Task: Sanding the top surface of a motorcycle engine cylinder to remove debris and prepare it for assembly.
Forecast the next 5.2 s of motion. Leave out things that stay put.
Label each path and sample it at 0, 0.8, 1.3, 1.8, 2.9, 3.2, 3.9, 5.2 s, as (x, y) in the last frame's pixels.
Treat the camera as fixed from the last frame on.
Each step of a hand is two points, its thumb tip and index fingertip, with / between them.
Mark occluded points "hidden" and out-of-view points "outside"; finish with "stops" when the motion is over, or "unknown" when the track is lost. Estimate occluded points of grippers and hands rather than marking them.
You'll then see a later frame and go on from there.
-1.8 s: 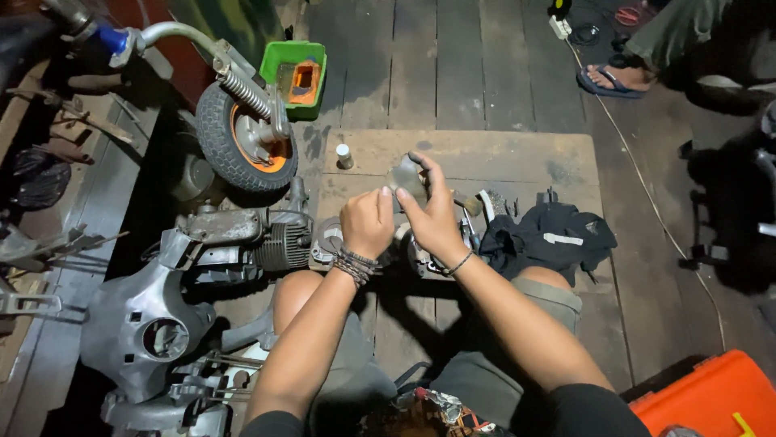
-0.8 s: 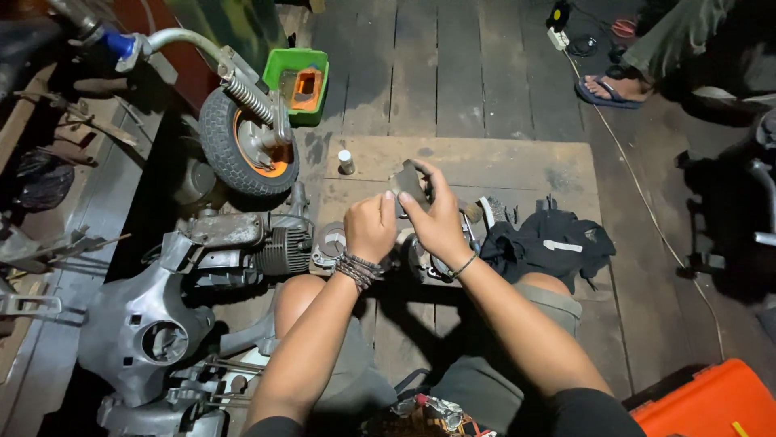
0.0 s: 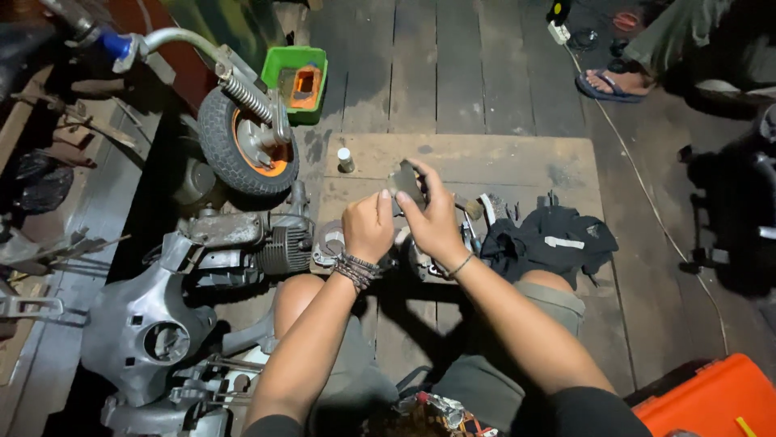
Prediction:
right hand: (402, 192)/(410, 157) (404, 191)/(410, 160) (399, 197)/(407, 159) (398, 195)/(407, 158) (401, 190)/(407, 154) (400, 193)/(405, 158) (401, 199)/(408, 161) (397, 197)/(397, 185)

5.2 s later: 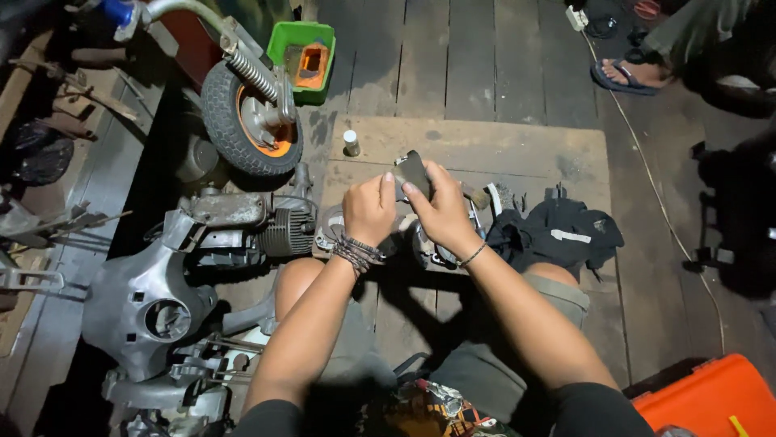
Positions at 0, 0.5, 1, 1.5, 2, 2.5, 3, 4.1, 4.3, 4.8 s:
right hand: (406, 184)/(406, 171) (415, 181)/(415, 172) (408, 182)/(413, 176) (412, 182)/(416, 161) (407, 183)/(413, 157) (407, 177)/(413, 148) (405, 177)/(414, 137) stops

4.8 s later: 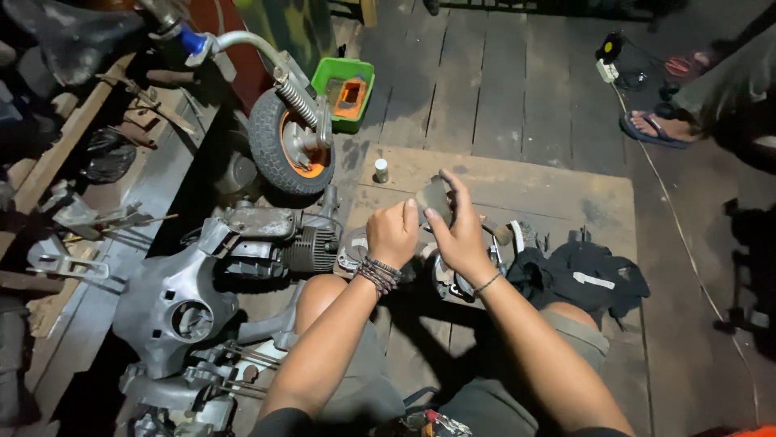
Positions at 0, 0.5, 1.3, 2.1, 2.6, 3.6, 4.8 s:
grey sandpaper piece: (434, 198) (437, 192) (436, 198) (438, 192) (437, 195) (445, 196) (399, 202)
curved metal brake shoe: (422, 212) (430, 211) (425, 216) (430, 212) (427, 216) (434, 216) (391, 221)
left hand: (410, 203)/(406, 227) (423, 209)/(418, 231) (417, 205)/(410, 230) (424, 209)/(418, 230) (418, 204)/(413, 229) (427, 211)/(422, 232) (380, 214)/(379, 235)
right hand: (430, 211)/(444, 170) (433, 205)/(446, 165) (432, 212)/(445, 167) (433, 205)/(447, 163) (431, 208)/(444, 166) (441, 207)/(456, 163) (394, 214)/(402, 170)

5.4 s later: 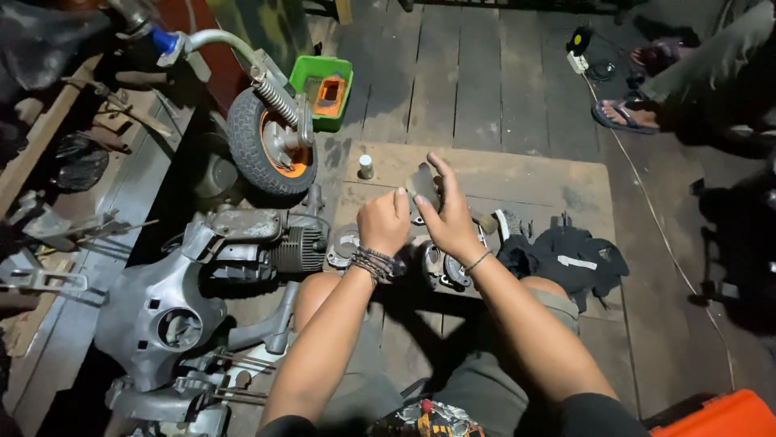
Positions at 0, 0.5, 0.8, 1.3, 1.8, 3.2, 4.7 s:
grey sandpaper piece: (423, 186) (422, 182) (429, 189) (422, 204) (419, 195) (482, 200) (489, 292)
curved metal brake shoe: (413, 206) (413, 201) (420, 210) (412, 219) (410, 210) (465, 231) (458, 265)
curved metal brake shoe: hidden hidden hidden hidden hidden (396, 260) (429, 273)
left hand: (398, 189)/(401, 214) (407, 199)/(401, 220) (415, 206)/(409, 225) (404, 216)/(399, 236) (401, 207)/(397, 225) (475, 241)/(465, 222) (435, 283)/(429, 267)
right hand: (419, 196)/(430, 151) (418, 194)/(431, 149) (427, 198)/(438, 151) (418, 216)/(428, 170) (414, 207)/(425, 161) (480, 207)/(488, 186) (493, 296)/(493, 293)

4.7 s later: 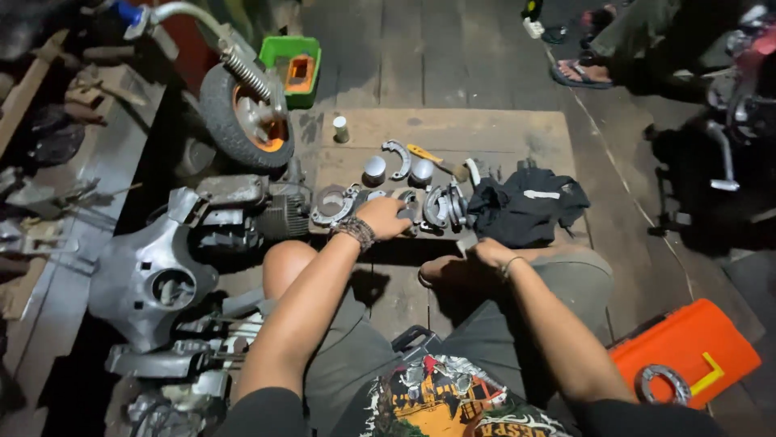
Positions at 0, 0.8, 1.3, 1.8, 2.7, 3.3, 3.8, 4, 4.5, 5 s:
grey sandpaper piece: (467, 243) (437, 119) (397, 100) (394, 97) (389, 95) (385, 102) stops
curved metal brake shoe: (404, 209) (394, 111) (376, 115) (383, 109) (383, 111) (374, 111) (383, 115) (377, 112) (380, 116) (382, 116)
left hand: (411, 221)/(405, 211) (400, 116)/(399, 124) (380, 121)/(378, 131) (379, 115)/(382, 130) (383, 121)/(382, 133) (368, 115)/(367, 132) (383, 124)/(378, 136) (371, 118)/(369, 131) (375, 121)/(370, 133) (382, 127)/(376, 135)
right hand: (471, 245)/(471, 244) (427, 107)/(430, 98) (391, 112)/(398, 103) (390, 109)/(395, 102) (383, 104)/(391, 103) (379, 110)/(384, 108) (383, 107)/(386, 104) (379, 111)/(383, 107) (379, 114)/(380, 118) (382, 111)/(380, 116)

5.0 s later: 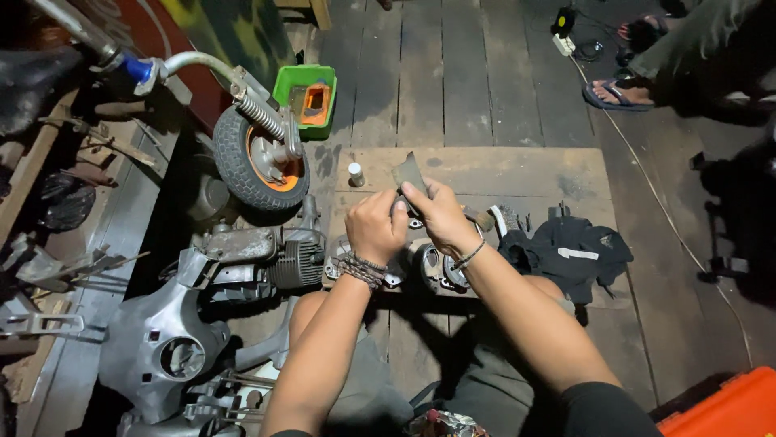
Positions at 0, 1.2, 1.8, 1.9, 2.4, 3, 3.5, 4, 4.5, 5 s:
left hand: (401, 203)/(395, 209) (392, 196)/(390, 210) (387, 189)/(384, 207) (387, 190)/(384, 206) (386, 188)/(386, 215) (387, 193)/(382, 214) (377, 190)/(378, 214) (390, 196)/(386, 219) (388, 196)/(385, 220) (377, 190)/(376, 220)

